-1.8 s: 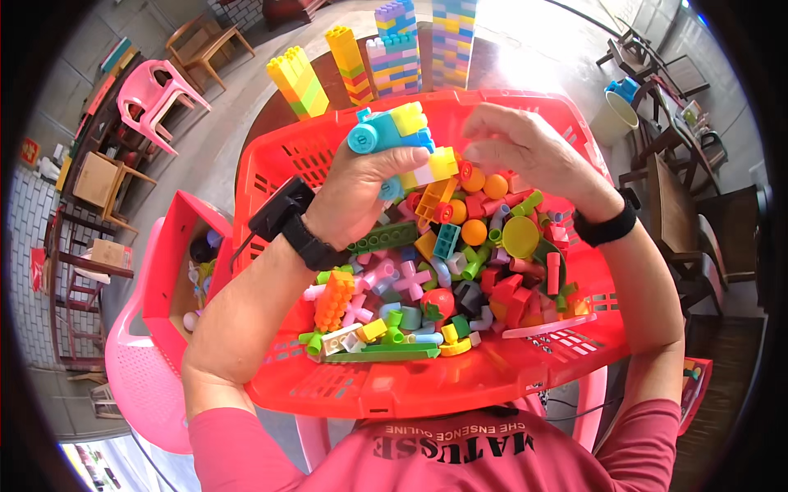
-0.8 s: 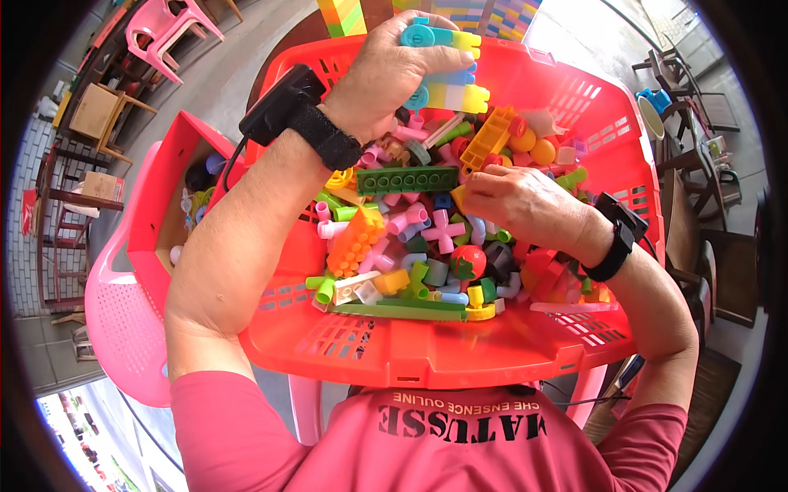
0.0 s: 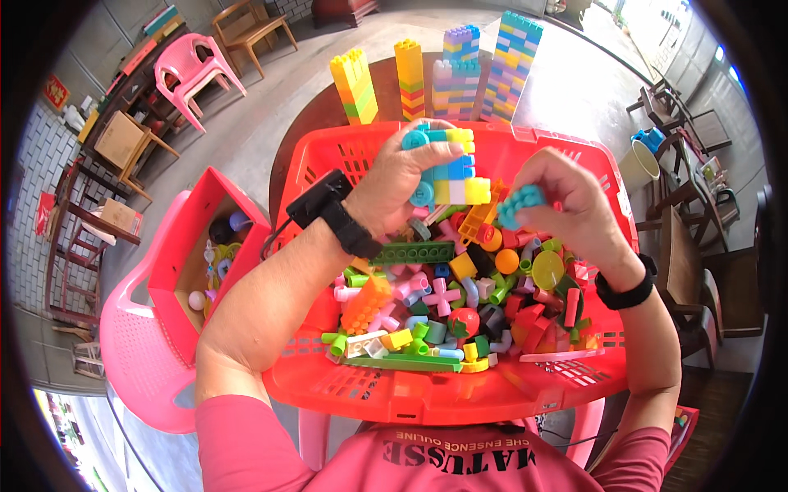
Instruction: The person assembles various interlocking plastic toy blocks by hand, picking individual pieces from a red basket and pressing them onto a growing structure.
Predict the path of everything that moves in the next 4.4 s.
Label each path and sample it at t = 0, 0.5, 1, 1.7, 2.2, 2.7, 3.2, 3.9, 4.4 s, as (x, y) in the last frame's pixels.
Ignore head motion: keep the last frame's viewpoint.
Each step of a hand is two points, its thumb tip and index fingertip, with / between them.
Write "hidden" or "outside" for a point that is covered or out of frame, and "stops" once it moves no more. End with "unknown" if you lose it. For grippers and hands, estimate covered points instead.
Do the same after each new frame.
multicolored block car with teal wheels: (446, 167) (470, 196) (473, 203) (478, 219) (484, 208) (483, 226) (463, 175) (464, 179) (492, 227)
long teal brick: (520, 204) (502, 177) (505, 195) (507, 203) (517, 196) (498, 206) (468, 154) (462, 157) (496, 213)
left hand: (455, 142)/(455, 129) (478, 183)/(474, 151) (496, 202)/(480, 165) (505, 216)/(486, 180) (506, 208)/(498, 158) (482, 225)/(489, 200) (462, 169)/(457, 143) (458, 171)/(458, 146) (503, 227)/(502, 201)
right hand: (520, 217)/(524, 196) (518, 197)/(510, 156) (506, 220)/(507, 182) (507, 228)/(505, 194) (508, 220)/(507, 171) (499, 227)/(503, 201) (511, 281)/(509, 276) (479, 294)/(472, 283) (517, 213)/(512, 186)

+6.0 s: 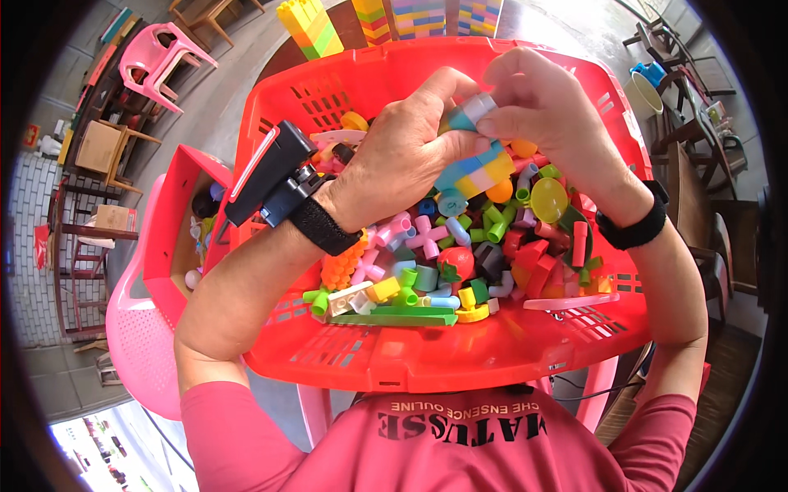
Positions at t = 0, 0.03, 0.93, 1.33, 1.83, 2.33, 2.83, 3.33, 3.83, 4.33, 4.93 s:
multicolored block car with teal wheels: (473, 156) (471, 156) (466, 127) (463, 131) (461, 127) (420, 105) (436, 97) (437, 95) (436, 91) (448, 80) (461, 65)
long teal brick: (463, 123) (462, 123) (482, 105) (481, 109) (471, 100) (455, 85) (438, 71) (441, 78) (439, 72) (447, 65) hidden
small white brick: (479, 107) (478, 107) (478, 65) (465, 72) hidden hidden hidden (432, 46) (425, 39) (438, 32) hidden
long light green plate: (394, 319) (394, 319) (394, 319) (394, 319) (394, 319) (394, 319) (394, 319) (376, 314) (399, 298) (421, 303) (380, 310)
left hand: (487, 142)/(478, 103) (487, 140)/(479, 101) (472, 66)/(476, 76) (472, 66)/(480, 79) (465, 57)/(468, 69) (421, 28)/(424, 35) (439, 39)/(442, 41) (444, 45)/(448, 48) (447, 47)/(440, 48) (459, 33)/(443, 34) (467, 37)/(442, 26)
right hand: (486, 123)/(486, 99) (486, 122)/(487, 96) (480, 140)/(464, 88) (479, 136)/(466, 90) (476, 136)/(473, 103) (462, 278)/(447, 273) (462, 326)/(414, 322) (455, 325)/(419, 310) (471, 279)/(446, 269) (473, 291)/(448, 276) (403, 329)/(364, 321)

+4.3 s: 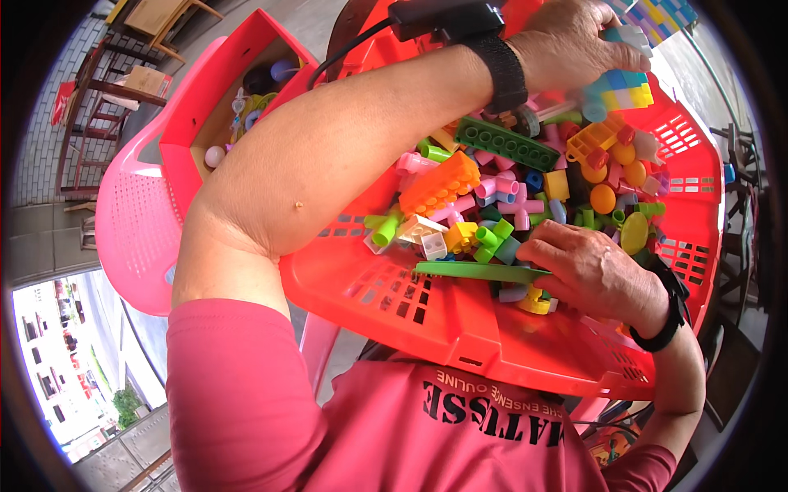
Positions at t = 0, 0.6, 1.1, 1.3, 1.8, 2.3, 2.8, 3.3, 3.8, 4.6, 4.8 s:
multicolored block car with teal wheels: (619, 82) (628, 76) (634, 81) (627, 81) (616, 84) (625, 115) (633, 135) (632, 137) (635, 145) (628, 165) (626, 165)
long teal brick: (625, 70) hidden hidden hidden hidden (633, 95) (633, 116) (632, 116) (634, 124) (627, 146) (625, 147)
small white brick: (633, 39) hidden hidden hidden hidden (632, 65) (639, 88) (637, 91) (641, 99) (639, 130) (639, 130)
small white brick: hidden hidden hidden hidden (643, 175) (691, 148) (673, 153) (669, 152) (666, 157) (653, 160) (655, 160)
small blue brick: hidden hidden hidden hidden (628, 203) (708, 159) (687, 149) (684, 151) (681, 153) (671, 153) (672, 153)
long light green plate: (480, 272) (460, 267) (473, 271) (477, 273) (488, 276) stops
left hand: (658, 59)/(630, 42) (653, 62)/(623, 33) (661, 70)/(626, 46) (655, 69)/(620, 44) (647, 48)/(633, 46) (645, 73)/(634, 84) (638, 143)/(639, 111) (639, 141)/(640, 110) (642, 147)/(642, 119) (637, 179)/(634, 141) (634, 178)/(632, 141)
right hand: (544, 284)/(531, 259) (499, 303)/(461, 279) (393, 260)/(380, 247) (397, 258)/(382, 246) (642, 195)/(639, 168) (697, 166)/(701, 137) (679, 164)/(684, 137) (676, 167)/(683, 144) (670, 165)/(678, 140) (660, 171)/(670, 144) (661, 172)/(672, 144)

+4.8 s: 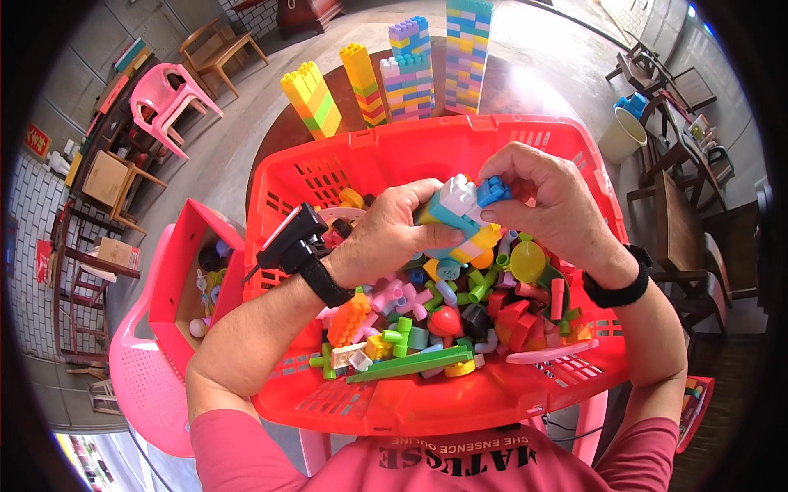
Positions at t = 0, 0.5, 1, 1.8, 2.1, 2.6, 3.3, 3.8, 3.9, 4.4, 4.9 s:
multicolored block car with teal wheels: (461, 231) (464, 226) (457, 224) (452, 241) (460, 245) (451, 243) (443, 228) (440, 238) (439, 240) (448, 240) (450, 244)
long teal brick: (452, 218) (456, 212) (449, 209) (435, 228) (442, 238) (435, 232) (438, 217) (437, 222) (437, 224) (442, 224) (447, 233)
small white brick: (458, 194) (459, 189) (457, 188) (444, 211) (446, 215) (442, 212) (428, 196) (426, 201) (426, 202) (431, 205) (442, 211)
small white brick: (478, 212) (479, 205) (474, 208) (475, 230) (476, 236) (467, 221) (483, 202) (475, 217) (474, 219) (479, 223) (482, 240)
small blue brick: (492, 191) (494, 185) (488, 189) (481, 213) (488, 201) (488, 211) (511, 191) (500, 208) (499, 210) (508, 193) (482, 208)
left hand: (465, 240)/(464, 203) (468, 222)/(468, 200) (468, 221)/(462, 201) (466, 251)/(463, 218) (467, 260)/(463, 222) (465, 252)/(459, 219) (458, 238)/(446, 202) (456, 243)/(444, 210) (459, 242)/(443, 215) (460, 248)/(454, 212) (470, 253)/(458, 198)
right hand: (491, 215)/(488, 185) (492, 209)/(490, 180) (484, 213)/(485, 182) (475, 227)/(476, 199) (480, 220)/(480, 193) (473, 239)/(471, 199) (492, 219)/(491, 189) (473, 240)/(481, 207) (472, 242)/(480, 209) (495, 224)/(489, 184) (484, 231)/(476, 194)

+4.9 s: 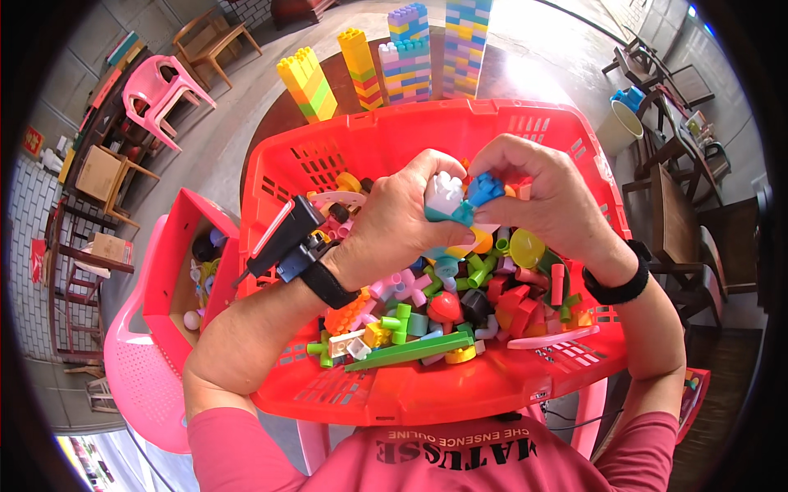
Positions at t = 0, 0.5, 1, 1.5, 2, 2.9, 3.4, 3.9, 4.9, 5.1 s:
multicolored block car with teal wheels: (451, 226) (454, 225) (442, 195) (458, 202) (425, 173) (405, 154) (410, 156) (456, 241) (473, 222) (462, 238)
long teal brick: (448, 215) (449, 229) (426, 183) (440, 187) (408, 157) (390, 141) (396, 144) hidden hidden hidden
small white brick: (443, 193) (449, 210) (413, 156) (423, 159) (395, 137) (374, 123) (382, 126) (446, 221) (455, 201) (444, 227)
small white brick: (484, 223) (481, 194) (477, 161) (501, 162) (449, 136) (428, 117) (433, 121) hidden hidden hidden
small blue brick: (484, 189) (472, 216) (445, 156) (462, 157) (421, 136) (401, 120) (409, 123) (469, 238) (481, 205) (468, 228)
red brick: hidden hidden hidden hidden hidden hidden hidden (523, 125) (365, 88) (306, 31)
left hand: (472, 235)/(458, 180) (472, 246)/(464, 165) (461, 185)/(440, 116) (477, 206)/(456, 127) (439, 167)/(421, 121) (415, 149)/(401, 121) (419, 152)/(405, 125) (457, 255)/(463, 224) (395, 125)/(408, 124) (313, 43)/outside
right hand: (486, 213)/(478, 175) (469, 239)/(469, 196) (462, 224)/(463, 121) (479, 218)/(474, 129) (501, 161)/(494, 115) (527, 197)/(520, 192) (518, 174)/(512, 163) (531, 136)/(527, 119) (494, 228)/(471, 167) (488, 247)/(461, 205)

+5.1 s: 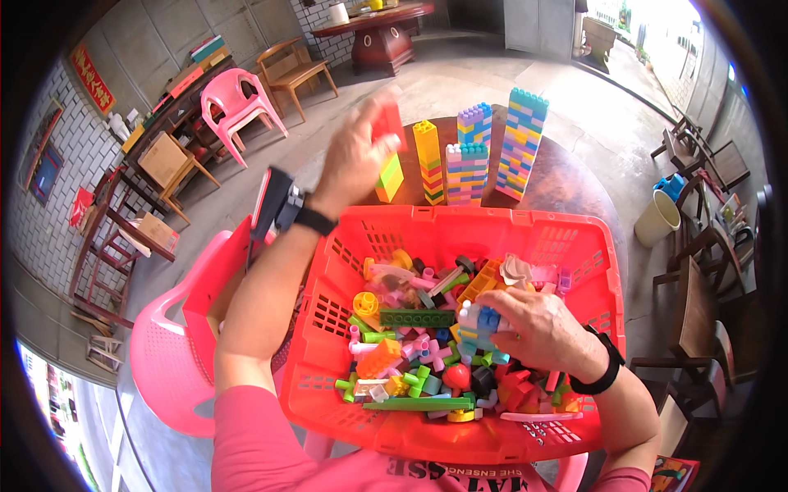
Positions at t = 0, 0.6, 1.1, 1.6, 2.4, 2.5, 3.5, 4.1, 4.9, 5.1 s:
multicolored block car with teal wheels: (481, 327) (471, 336) (467, 341) (468, 341) (467, 343) (467, 343) (467, 341) (465, 342) (470, 330) (483, 307)
small white brick: (469, 316) (458, 335) (455, 337) (456, 338) (456, 340) (455, 340) (456, 336) (455, 338) (459, 323) (473, 293)
small blue brick: (488, 320) (477, 341) (475, 345) (475, 346) (474, 348) (474, 348) (473, 344) (472, 347) (478, 327) (493, 299)
red brick: (389, 125) (373, 114) (375, 118) (373, 113) (374, 119) (374, 119) (400, 126) (377, 126) stops
left hand: (394, 137)/(394, 95) (374, 126)/(373, 106) (377, 134)/(375, 111) (374, 128)/(372, 108) (377, 133)/(373, 115) (376, 134)/(373, 115) (391, 142)/(394, 116) (376, 154)/(375, 114) (373, 150)/(368, 103) (371, 143)/(365, 96)
right hand: (501, 337)/(486, 302) (491, 354)/(470, 315) (491, 358)/(471, 320) (487, 358)/(476, 327) (476, 365)/(478, 333) (476, 365)/(478, 333) (487, 356)/(485, 334) (487, 357)/(473, 328) (493, 338)/(481, 309) (503, 314)/(495, 281)

